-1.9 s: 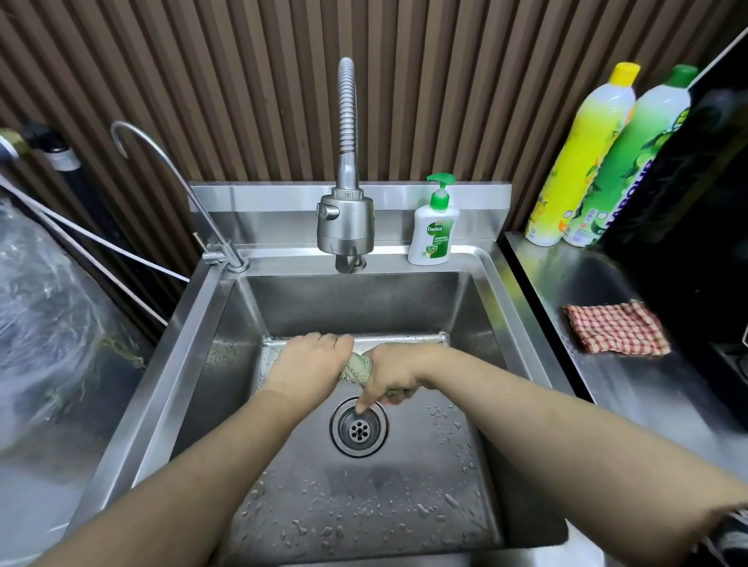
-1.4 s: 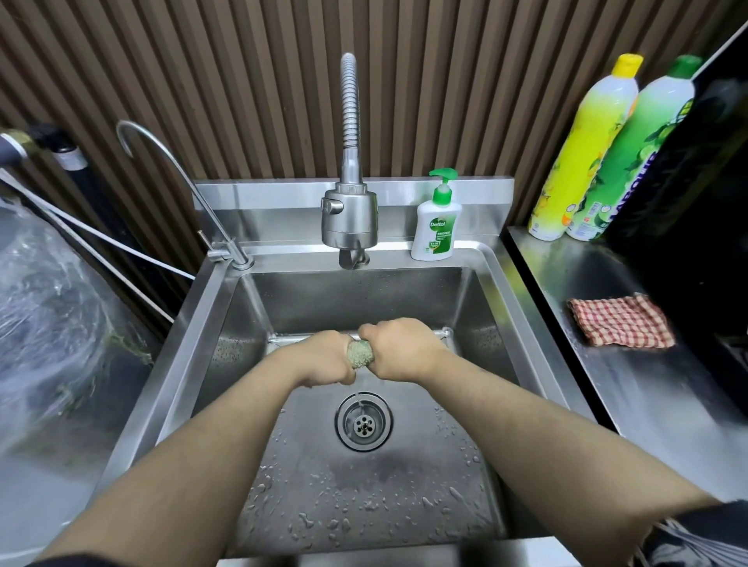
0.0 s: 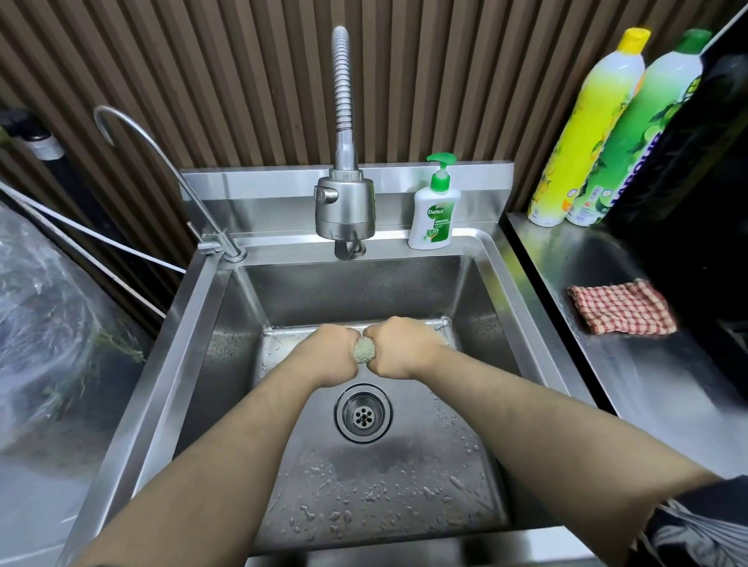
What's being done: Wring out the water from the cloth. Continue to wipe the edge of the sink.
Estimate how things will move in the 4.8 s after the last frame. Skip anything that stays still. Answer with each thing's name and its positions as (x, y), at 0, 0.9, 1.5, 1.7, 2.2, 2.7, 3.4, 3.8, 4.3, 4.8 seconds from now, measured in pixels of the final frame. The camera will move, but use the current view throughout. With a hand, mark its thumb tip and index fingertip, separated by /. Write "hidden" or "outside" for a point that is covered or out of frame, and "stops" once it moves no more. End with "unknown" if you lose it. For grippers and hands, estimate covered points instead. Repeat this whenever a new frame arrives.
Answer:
green cloth: (363, 350) (388, 348) (446, 348) (482, 323) (525, 311) (519, 297) (531, 307) (511, 298) (507, 263) (504, 265)
left hand: (343, 362)/(350, 361) (372, 354)/(370, 323) (431, 308)/(436, 291) (463, 296)/(457, 290) (504, 276)/(515, 282) (507, 265)/(504, 271) (519, 300)/(517, 294) (476, 274)/(494, 265) (476, 254)/(480, 245) (475, 250)/(477, 240)
right hand: (375, 351)/(372, 350) (392, 341)/(405, 357) (453, 347)/(449, 335) (473, 339)/(495, 328) (543, 282)/(526, 299) (548, 277)/(555, 279) (555, 298)/(536, 286) (523, 295)/(512, 273) (496, 275)/(500, 245) (497, 279)/(497, 256)

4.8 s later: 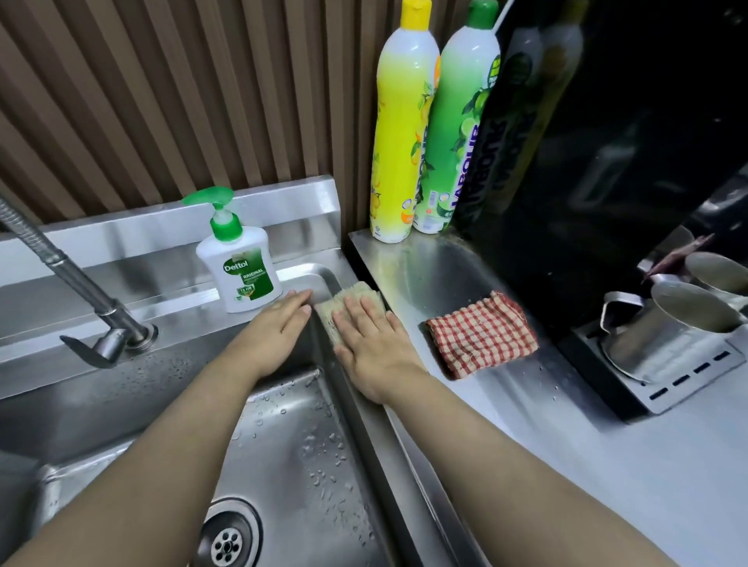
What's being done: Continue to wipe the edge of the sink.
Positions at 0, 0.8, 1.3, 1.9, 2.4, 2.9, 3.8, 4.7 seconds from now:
green cloth: (348, 313) (456, 534) outside outside outside outside outside outside
left hand: (306, 305)/(311, 285) (387, 388)/(401, 345) (418, 492)/(441, 436) (423, 520)/(448, 466) outside/(466, 508) outside unknown
right hand: (341, 337)/(338, 302) outside/(440, 542) outside outside outside outside outside outside

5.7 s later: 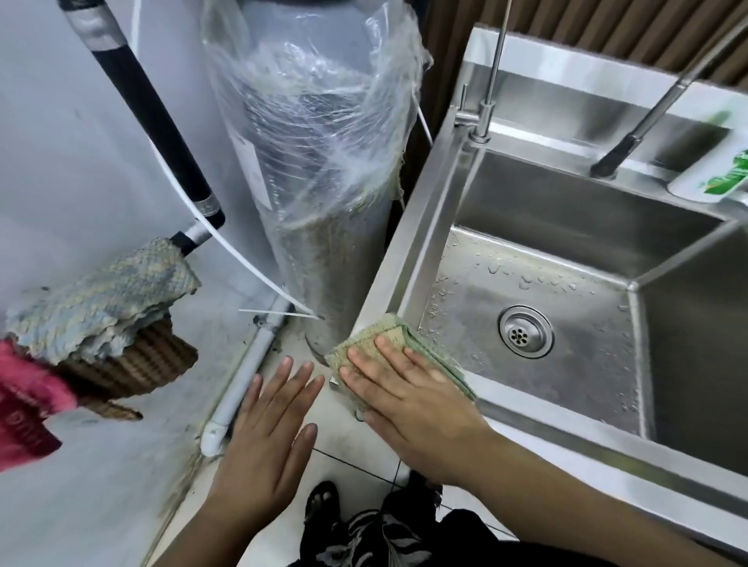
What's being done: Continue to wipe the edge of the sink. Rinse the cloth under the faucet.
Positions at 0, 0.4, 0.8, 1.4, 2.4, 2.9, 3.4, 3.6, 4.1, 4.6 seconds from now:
green cloth: (392, 360) (396, 330) (427, 224) (457, 165) (510, 128) (535, 140) (567, 155) (564, 221) (745, 285) (727, 309)
flexible steel faucet with spray head: outside outside outside outside outside outside outside outside outside (694, 218)
left hand: (311, 416)/(323, 371) (349, 377)/(352, 332) (399, 340)/(398, 297) (442, 247)/(434, 222) (488, 160)/(482, 153) (487, 166)/(474, 170) (492, 161)/(478, 157) (554, 149)/(555, 143) outside (738, 225)/(723, 196)
right hand: (367, 399)/(351, 367) (387, 334)/(365, 296) (411, 252)/(397, 222) (442, 180)/(435, 153) (487, 129)/(499, 111) (507, 143)/(521, 124) (557, 167)/(554, 168) (604, 217)/(585, 222) outside outside/(735, 284)

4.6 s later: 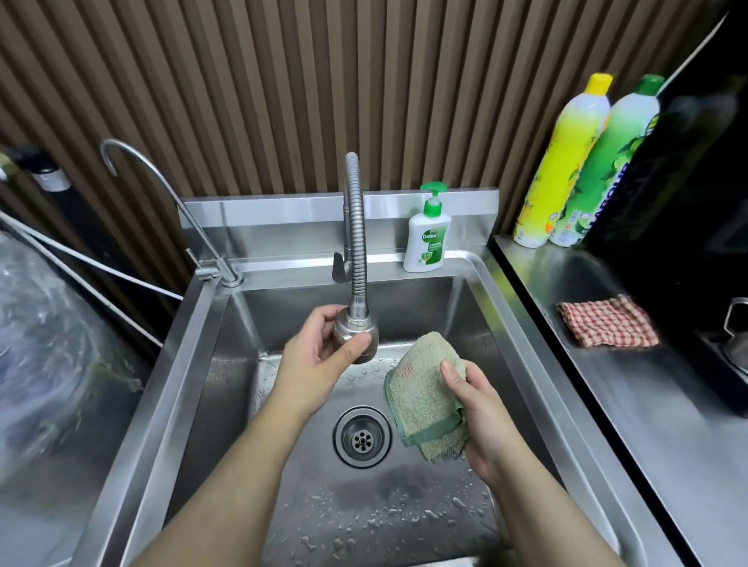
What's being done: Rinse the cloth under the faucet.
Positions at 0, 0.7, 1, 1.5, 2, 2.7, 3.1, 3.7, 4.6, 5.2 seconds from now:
green cloth: (425, 396) (404, 404) (408, 406) (384, 410) (365, 417) (369, 421) (355, 414) (400, 399) (425, 401) (425, 405)
left hand: (369, 343)/(358, 316) (356, 262)/(334, 254) (337, 258)/(330, 263) (323, 352)/(331, 361) (343, 407)/(344, 405) (334, 381)/(340, 395) (327, 395)/(325, 383) (334, 364)/(339, 362) (340, 267)/(326, 250) (336, 284)/(362, 287)
right hand: (439, 365)/(429, 366) (421, 375)/(411, 378) (427, 380)/(416, 387) (383, 388)/(380, 392) (388, 399)/(387, 392) (369, 400)/(359, 388) (369, 401)/(364, 390) (407, 393)/(400, 389) (434, 375)/(427, 378) (430, 381)/(425, 385)

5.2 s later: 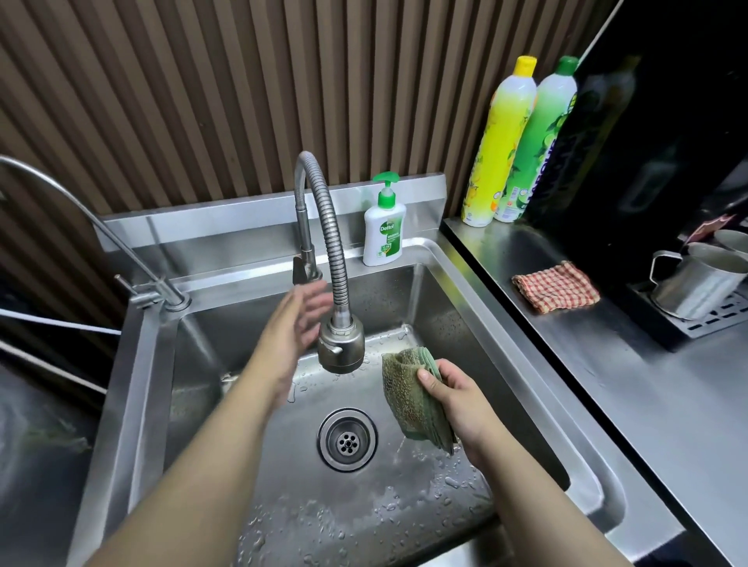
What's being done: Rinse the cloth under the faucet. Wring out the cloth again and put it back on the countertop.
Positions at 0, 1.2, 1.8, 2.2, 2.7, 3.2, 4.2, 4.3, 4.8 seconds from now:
green cloth: (415, 397) (389, 375) (359, 376) (346, 388) (339, 405) (330, 399) (339, 403) stops
flexible steel faucet with spray head: (340, 344) (311, 169) (311, 180) stops
left hand: (307, 293)/(333, 290) (322, 140)/(327, 152) (335, 370)/(340, 368) (314, 385)/(318, 379) (325, 405)/(305, 382) (317, 377)/(293, 366) (318, 402)/(326, 384) (327, 406)/(327, 392) (339, 421)/(331, 394)
right hand: (416, 373)/(412, 378) (392, 352)/(383, 359) (366, 343)/(366, 347) (375, 380)/(366, 363) (347, 420)/(341, 380) (329, 429)/(326, 398) (349, 425)/(349, 418) (347, 418)/(344, 407) (353, 407)/(353, 400)

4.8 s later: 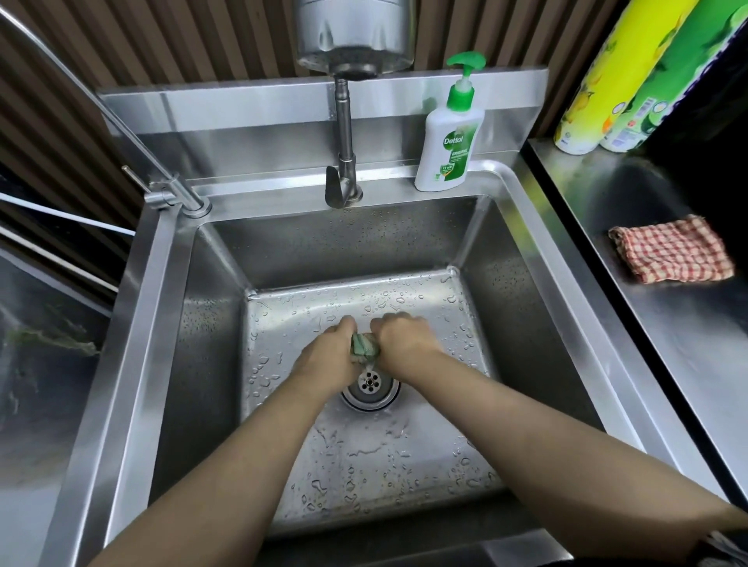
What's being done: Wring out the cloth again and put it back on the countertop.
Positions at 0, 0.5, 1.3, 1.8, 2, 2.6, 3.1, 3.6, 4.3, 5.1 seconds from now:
green cloth: (363, 347) (365, 345) (372, 350) (362, 349) (360, 362) (374, 349) (384, 354) (378, 331) (365, 332) (376, 318)
left hand: (361, 365)/(355, 334) (339, 345)/(347, 323) (350, 369)/(351, 329) (348, 359)/(349, 346) (352, 384)/(357, 379) (369, 363)/(367, 354) (357, 358)/(346, 341) (350, 318)/(343, 306) (343, 329)/(349, 299) (346, 295)/(361, 295)
right hand: (379, 352)/(379, 344) (365, 376)/(375, 357) (381, 380)/(388, 374) (372, 361)/(372, 356) (375, 363)/(370, 355) (391, 355)/(392, 329) (389, 339)/(386, 366) (371, 359)/(402, 344) (402, 307)/(384, 321) (412, 295)/(408, 317)

